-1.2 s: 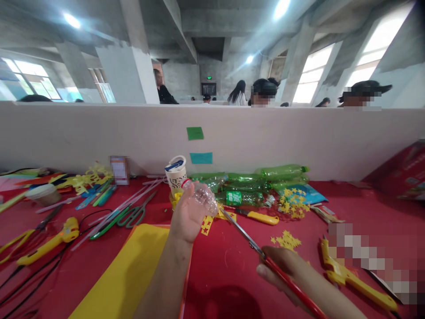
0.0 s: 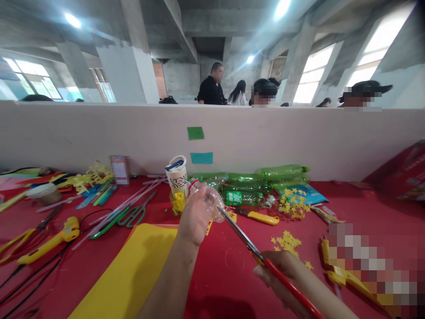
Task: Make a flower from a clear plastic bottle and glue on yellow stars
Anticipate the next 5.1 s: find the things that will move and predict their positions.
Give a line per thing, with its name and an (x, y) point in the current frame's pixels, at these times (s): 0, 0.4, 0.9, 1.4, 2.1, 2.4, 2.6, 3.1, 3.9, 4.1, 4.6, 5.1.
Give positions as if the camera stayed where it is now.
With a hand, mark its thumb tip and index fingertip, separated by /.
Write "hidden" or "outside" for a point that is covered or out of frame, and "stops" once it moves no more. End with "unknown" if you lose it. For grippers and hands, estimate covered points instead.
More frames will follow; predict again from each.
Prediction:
clear plastic bottle top piece: (209, 200) (215, 204) (213, 203) (218, 205) (220, 208) (220, 208) (222, 208) (225, 210) (205, 198) (202, 196) (209, 197) (212, 198)
left hand: (204, 188)/(205, 186) (214, 193)/(214, 188) (205, 188)/(211, 188) (213, 190)/(215, 189) (214, 191)/(220, 189) (211, 189)/(219, 189) (212, 190)/(224, 190) (214, 191)/(229, 193) (194, 185)/(201, 182) (193, 186)/(197, 182) (202, 189)/(203, 184) (207, 191)/(208, 184)
right hand: (247, 266)/(269, 281) (250, 265)/(265, 279) (244, 266)/(267, 277) (247, 263)/(264, 277) (248, 260)/(264, 277) (242, 262)/(265, 275) (249, 260)/(263, 278) (245, 259)/(265, 276) (257, 266)/(272, 276) (255, 270)/(274, 278) (253, 264)/(269, 278) (253, 263)/(274, 277)

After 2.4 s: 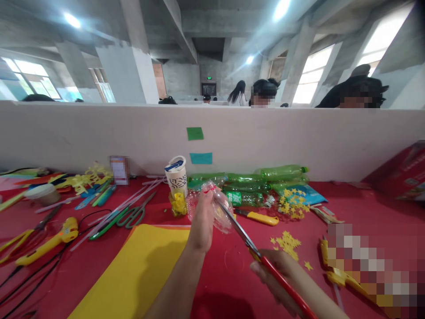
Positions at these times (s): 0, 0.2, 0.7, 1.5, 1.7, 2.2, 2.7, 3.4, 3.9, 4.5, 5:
clear plastic bottle top piece: (219, 208) (221, 209) (224, 210) (205, 199) (201, 197) (208, 198) (212, 199) (214, 201) stops
left hand: (210, 190)/(219, 190) (211, 191)/(224, 191) (213, 192)/(229, 194) (194, 186)/(200, 183) (193, 187)/(196, 183) (202, 190)/(203, 184) (206, 191)/(207, 185) (209, 193)/(209, 185) (209, 193)/(210, 185) stops
right hand: (241, 263)/(264, 276) (248, 261)/(263, 279) (244, 260)/(264, 277) (257, 267)/(271, 276) (254, 270)/(273, 278) (253, 264)/(269, 278) (253, 263)/(273, 278) (256, 269)/(273, 278) (255, 266)/(275, 275) (255, 268)/(271, 279) (248, 263)/(268, 275)

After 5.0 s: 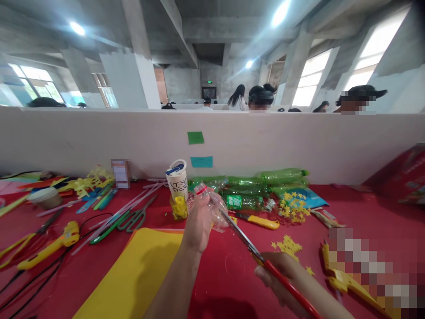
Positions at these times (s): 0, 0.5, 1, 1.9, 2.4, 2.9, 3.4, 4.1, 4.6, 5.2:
clear plastic bottle top piece: (214, 206) (218, 209) (217, 208) (221, 212) (226, 215) (226, 214) (216, 216) (212, 266) (206, 258) (240, 286)
scissors with red and yellow handles: (258, 257) (259, 257) (258, 258) (256, 257) (258, 256) (261, 257) (290, 274) (272, 273) (270, 265) (284, 298)
left hand: (208, 196)/(212, 191) (215, 199)/(218, 193) (214, 198)/(216, 193) (214, 198)/(220, 195) (219, 200)/(226, 197) (221, 200)/(226, 197) (205, 201)/(211, 198) (199, 255)/(204, 248) (194, 255)/(200, 247) (220, 275)/(234, 284)
right hand: (249, 268)/(269, 280) (256, 269)/(270, 282) (245, 269)/(267, 281) (244, 270)/(265, 280) (245, 263)/(265, 281) (247, 261)/(263, 279) (277, 271)/(295, 286) (271, 273)/(272, 263) (271, 272)/(276, 270) (242, 308)/(243, 278)

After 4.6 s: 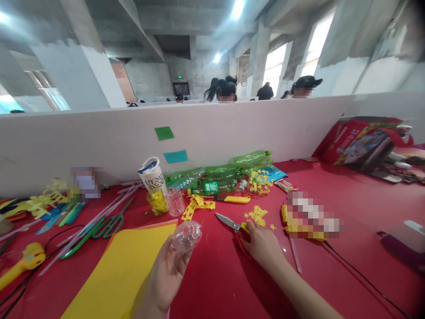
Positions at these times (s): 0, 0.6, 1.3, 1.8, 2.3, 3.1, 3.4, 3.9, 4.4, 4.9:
clear plastic bottle top piece: (185, 238) (216, 240) (235, 229) (179, 265) (199, 239) (242, 211) (231, 211) (235, 206) stops
stack of colored paper with yellow top sheet: (123, 274) (123, 274) (120, 316) (119, 318) outside outside outside outside outside outside
left hand: (175, 240)/(181, 232) (198, 247)/(210, 251) outside/(116, 287) (98, 301)/(92, 294) outside/(151, 295) (197, 280)/(197, 258) (134, 318)/(136, 286) outside/(80, 302) (128, 303)/(137, 289) (113, 310)/(130, 301)
right hand: (244, 237)/(248, 234) (218, 266)/(218, 246) (225, 257)/(224, 247) (165, 295)/(164, 295) (186, 270)/(185, 265) (240, 228)/(241, 216) (230, 221)/(230, 209) (149, 283)/(150, 278) (125, 288)/(130, 277) (126, 294)/(129, 290)

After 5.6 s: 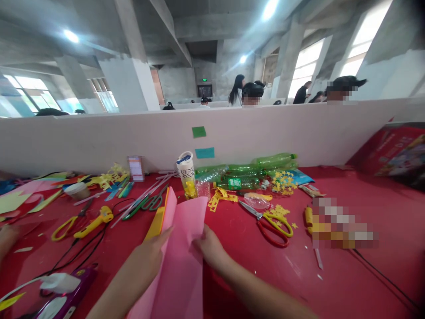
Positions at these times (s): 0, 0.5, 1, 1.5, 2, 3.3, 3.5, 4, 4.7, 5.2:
stack of colored paper with yellow top sheet: (157, 230) (161, 255) (153, 253) (159, 267) (181, 260) stops
pink paper sheet: (183, 261) (223, 272) (225, 274) (223, 278) (240, 269) (240, 269) (242, 271) (236, 269) (243, 236) (243, 236)
left hand: (160, 250)/(174, 232) (189, 268)/(196, 269) (159, 284)/(175, 274) (185, 266)/(192, 261) (219, 316)/(230, 298) outside/(242, 277) outside/(247, 297) (229, 318)/(237, 290) outside/(245, 299) (242, 317)/(250, 285)
right hand: (190, 237)/(191, 232) (240, 243)/(239, 224) (216, 267)/(215, 233) outside/(223, 270) outside (329, 308)/(326, 316) (265, 284)/(249, 273) (242, 273)/(234, 263) (324, 309)/outside (273, 285)/(266, 284)

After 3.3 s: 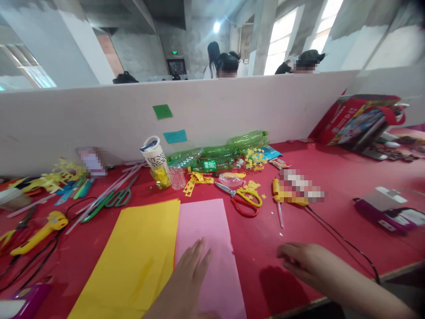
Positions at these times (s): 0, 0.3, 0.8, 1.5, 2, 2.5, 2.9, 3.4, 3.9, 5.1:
clear plastic bottle top piece: (231, 181) (231, 181) (231, 181) (231, 181) (231, 181) (231, 181) (227, 180) (226, 167) (205, 167) (204, 166)
stack of colored paper with yellow top sheet: (134, 259) (134, 259) (134, 259) (134, 259) (134, 259) (130, 243) (124, 226) stops
pink paper sheet: (210, 253) (207, 251) (200, 251) (201, 220) stops
left hand: (211, 304)/(213, 253) (213, 300)/(219, 269) (203, 291)/(210, 265) (213, 297)/(217, 270) (215, 286)/(220, 258) (179, 248)/(169, 228) (189, 237)/(181, 217) (209, 214)/(202, 190) (209, 188)/(209, 181) (211, 186)/(209, 185)
right hand: (284, 260)/(283, 266) (234, 254)/(220, 248) (215, 249)/(208, 242) (280, 262)/(278, 273) (240, 254)/(235, 254) (209, 261)/(201, 232) (226, 186)/(225, 177) (223, 172)/(223, 162) (210, 177)/(212, 155) (211, 177)/(213, 176)

